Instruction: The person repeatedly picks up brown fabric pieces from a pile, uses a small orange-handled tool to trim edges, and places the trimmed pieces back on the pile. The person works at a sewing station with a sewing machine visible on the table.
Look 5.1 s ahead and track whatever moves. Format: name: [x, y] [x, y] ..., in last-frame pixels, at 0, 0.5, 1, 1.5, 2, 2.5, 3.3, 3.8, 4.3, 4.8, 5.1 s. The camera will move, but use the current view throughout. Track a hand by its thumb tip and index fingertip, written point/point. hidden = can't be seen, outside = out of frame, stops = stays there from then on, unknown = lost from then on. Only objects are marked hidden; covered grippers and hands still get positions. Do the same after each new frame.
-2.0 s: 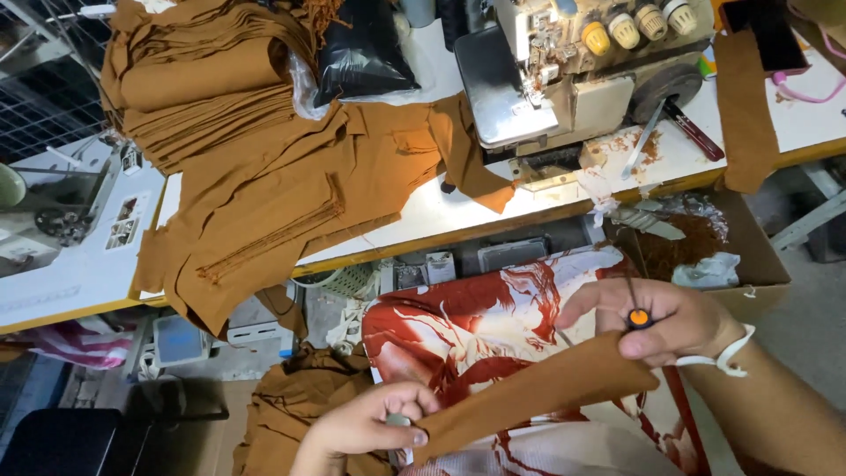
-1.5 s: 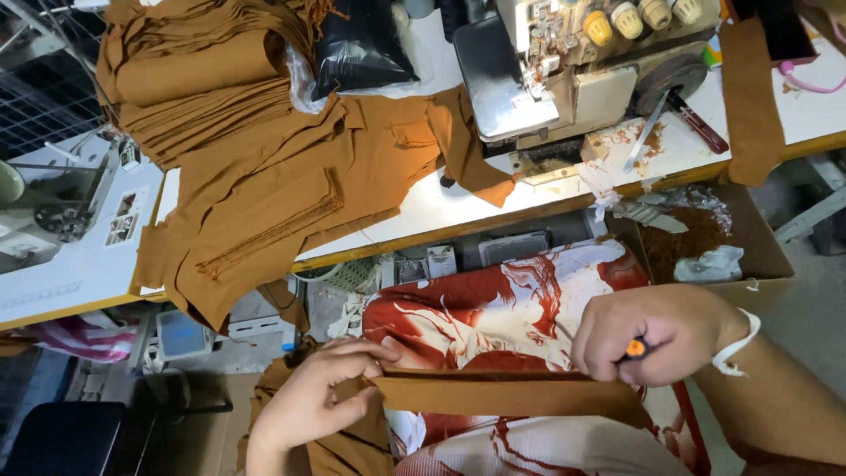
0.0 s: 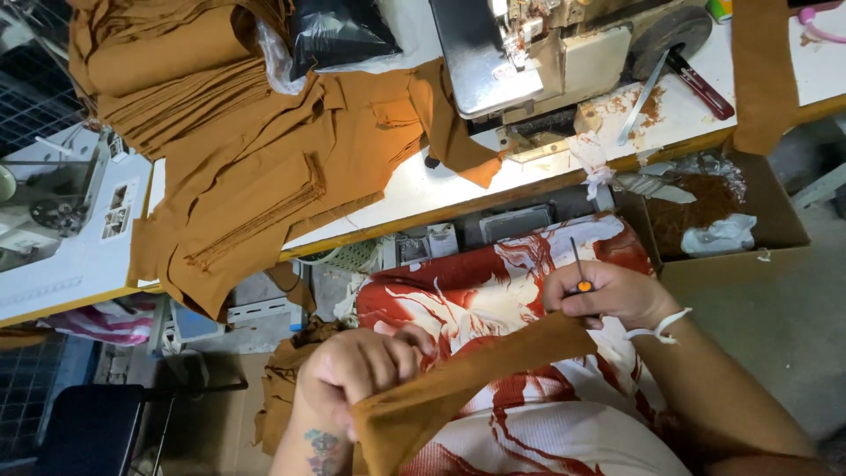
orange-handled thread snips: [583, 280] [664, 276] [560, 309] [477, 282] [493, 276] [508, 271] [480, 245] hidden hidden hidden hidden
brown fabric strip: [469, 374] [525, 335] [441, 307] [449, 301] [476, 293] [477, 297] [462, 330] [470, 249] [472, 283] [469, 292] [457, 280]
left hand: [357, 431]/[365, 418] [409, 361]/[404, 356] [352, 288]/[323, 257] [419, 275]/[381, 213] [449, 275]/[442, 240] [463, 271]/[461, 262] [436, 431]/[443, 424] [431, 249]/[441, 240] [454, 263]/[450, 251] [467, 267]/[460, 256] [462, 261]/[457, 251]
right hand: [564, 306]/[565, 312] [644, 304]/[642, 311] [541, 336]/[549, 335] [494, 283]/[483, 298] [499, 280]/[496, 289] [505, 278]/[501, 295] [482, 253]/[501, 278] [483, 267]/[498, 283] [493, 271]/[506, 294] [488, 273]/[495, 295] [477, 269]/[489, 291]

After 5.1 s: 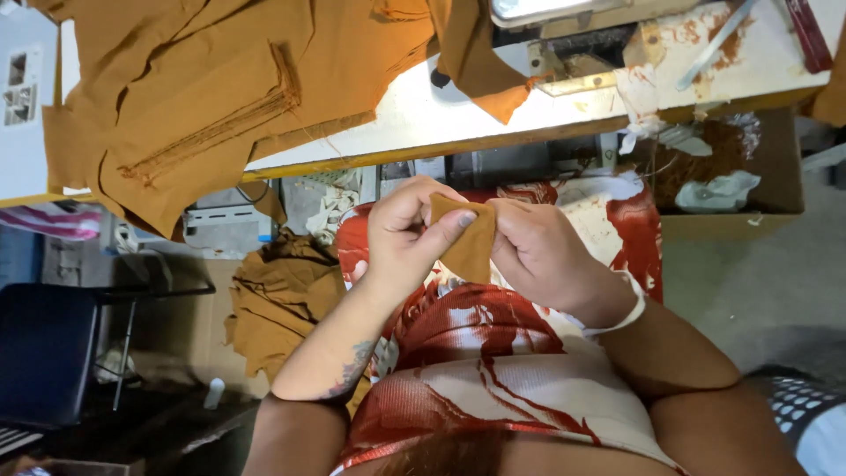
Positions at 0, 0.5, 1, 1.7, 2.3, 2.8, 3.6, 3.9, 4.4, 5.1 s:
orange-handled thread snips: hidden [438, 158] outside outside [280, 69] [313, 38] outside [452, 85] [510, 234] [680, 201]
brown fabric strip: [467, 238] [394, 222] [280, 118] [191, 145] [210, 118] [196, 119] stops
brown fabric strip: [476, 63] [476, 63] [476, 63] [476, 63] [476, 63] [412, 21] [393, 44] [455, 139] [431, 231] [538, 304]
left hand: [472, 211]/[467, 198] [417, 177]/[398, 136] [323, 221]/[319, 192] [141, 209]/[142, 210] [134, 138]/[122, 142] [172, 48]/[144, 29] [337, 14]/[348, 7] [414, 91]/[411, 96] [351, 184]/[350, 158] [428, 339]/[453, 321]
right hand: [488, 222]/[497, 248] [409, 199]/[403, 165] outside [273, 11]/outside [288, 82]/[298, 67] outside outside [432, 101]/[435, 82] [499, 248]/[487, 271] [649, 227]/[620, 238]

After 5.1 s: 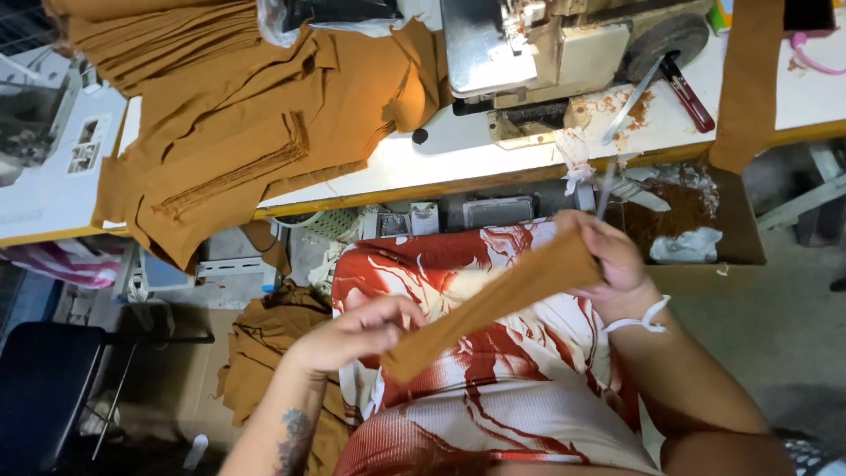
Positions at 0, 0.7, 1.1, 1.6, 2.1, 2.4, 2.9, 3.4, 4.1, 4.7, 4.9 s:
orange-handled thread snips: [601, 212] [579, 318] [504, 269] [502, 260] hidden hidden hidden hidden [440, 255] [454, 289] [441, 283]
brown fabric strip: [492, 301] [466, 295] [477, 267] [496, 265] [472, 273] [436, 285] [416, 293] [475, 279] [310, 262] [320, 262] [379, 251]
left hand: [395, 332]/[422, 324] [372, 280]/[364, 273] [429, 252]/[407, 189] [475, 264]/[460, 188] [462, 248]/[460, 241] [430, 250]/[420, 261] [404, 259]/[403, 262] [386, 317]/[420, 323] [313, 207]/[312, 215] [310, 232]/[315, 220] [351, 375]/[379, 385]
right hand: [580, 234]/[560, 246] [551, 341]/[575, 333] [528, 271]/[501, 277] [517, 268]/[509, 266] [500, 263]/[506, 274] [454, 263]/[466, 276] [425, 267]/[439, 279] [440, 274]/[450, 273] [441, 256]/[432, 251] [442, 293]/[437, 290] [433, 253]/[424, 253]

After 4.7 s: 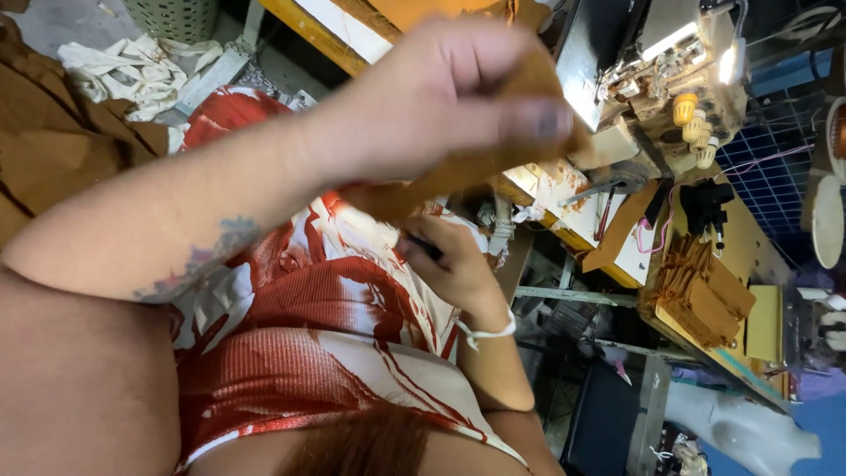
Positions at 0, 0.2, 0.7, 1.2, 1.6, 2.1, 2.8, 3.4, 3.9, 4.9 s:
orange-handled thread snips: [423, 246] [429, 236] [449, 203] [441, 211] [473, 218] [538, 53] outside [397, 4] [448, 182] [476, 225]
brown fabric strip: [463, 159] [417, 165] [401, 188] [394, 210] [373, 173] [461, 100] outside outside [414, 150] [477, 205]
left hand: [556, 140]/[563, 129] [459, 328]/[451, 345] [433, 155]/[434, 150] [427, 156]/[411, 175] [396, 128]/[380, 155] [364, 161]/[366, 129] outside outside outside [453, 206]/[452, 204]
right hand: [408, 242]/[401, 234] [429, 199]/[417, 191] [444, 213]/[442, 194] [432, 216]/[428, 190] [437, 217]/[447, 213] [490, 45]/[500, 50] outside [378, 21]/[403, 45] [430, 176]/[425, 180] [451, 224]/[449, 207]

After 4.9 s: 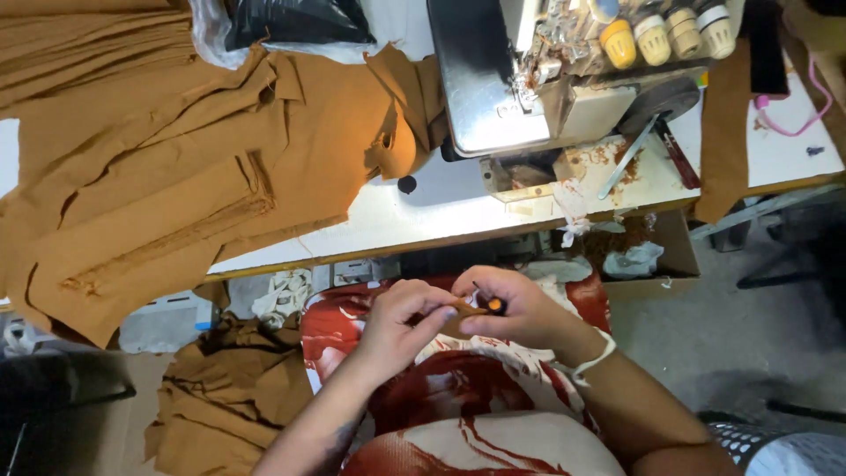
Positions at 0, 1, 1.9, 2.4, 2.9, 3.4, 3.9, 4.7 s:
orange-handled thread snips: [492, 301] [463, 292] [227, 162] [219, 177] [366, 195] [451, 322] [490, 373] [485, 380]
brown fabric strip: [456, 309] [401, 320] [81, 223] [140, 219] [152, 228] stops
brown fabric strip: [397, 126] [397, 126] [397, 126] [397, 126] [392, 129] [391, 308] [428, 339] [438, 353]
left hand: [453, 308]/[452, 304] [398, 306]/[396, 291] outside [58, 244]/[51, 249] [171, 256]/[130, 261] [422, 352]/[394, 359] [433, 377]/[429, 379] [451, 366]/[456, 338]
right hand: [463, 322]/[457, 302] [400, 289]/[397, 273] [215, 163]/[199, 137] [245, 185]/[231, 163] [392, 202]/[396, 198] [397, 349]/[432, 343] [446, 405]/[478, 389] [481, 349]/[475, 339]

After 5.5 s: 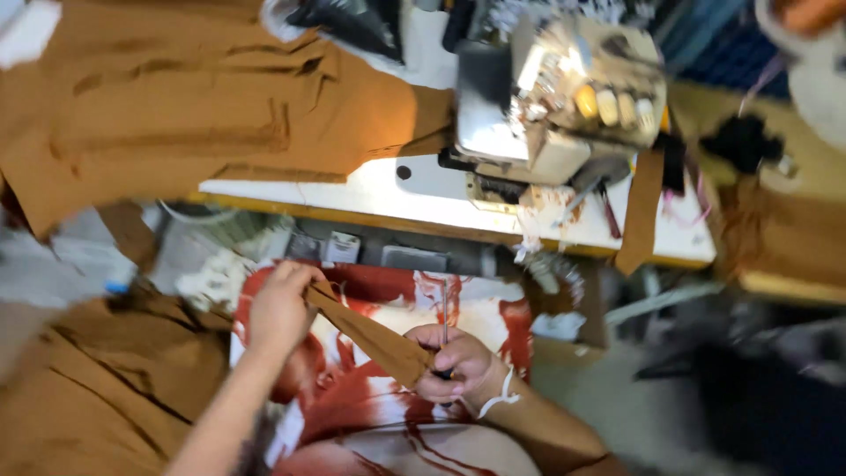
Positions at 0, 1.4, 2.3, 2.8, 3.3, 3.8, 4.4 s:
orange-handled thread snips: [444, 346] [463, 332] [467, 322] [353, 282] [358, 280] [354, 285] [369, 285]
brown fabric strip: [377, 337] [306, 363] [330, 294] [294, 289] [300, 268] [303, 293] [314, 292]
left hand: [307, 302]/[321, 282] [214, 361]/[246, 340] [262, 286]/[259, 265] [301, 262]/[296, 217] [324, 267]/[314, 228] [308, 257]/[307, 269] [319, 259]/[311, 267]
right hand: [434, 366]/[407, 366] [462, 356]/[455, 339] [451, 325]/[447, 332] [366, 295]/[351, 270] [359, 293]/[353, 269] [354, 298]/[353, 273] [357, 292]/[365, 275]

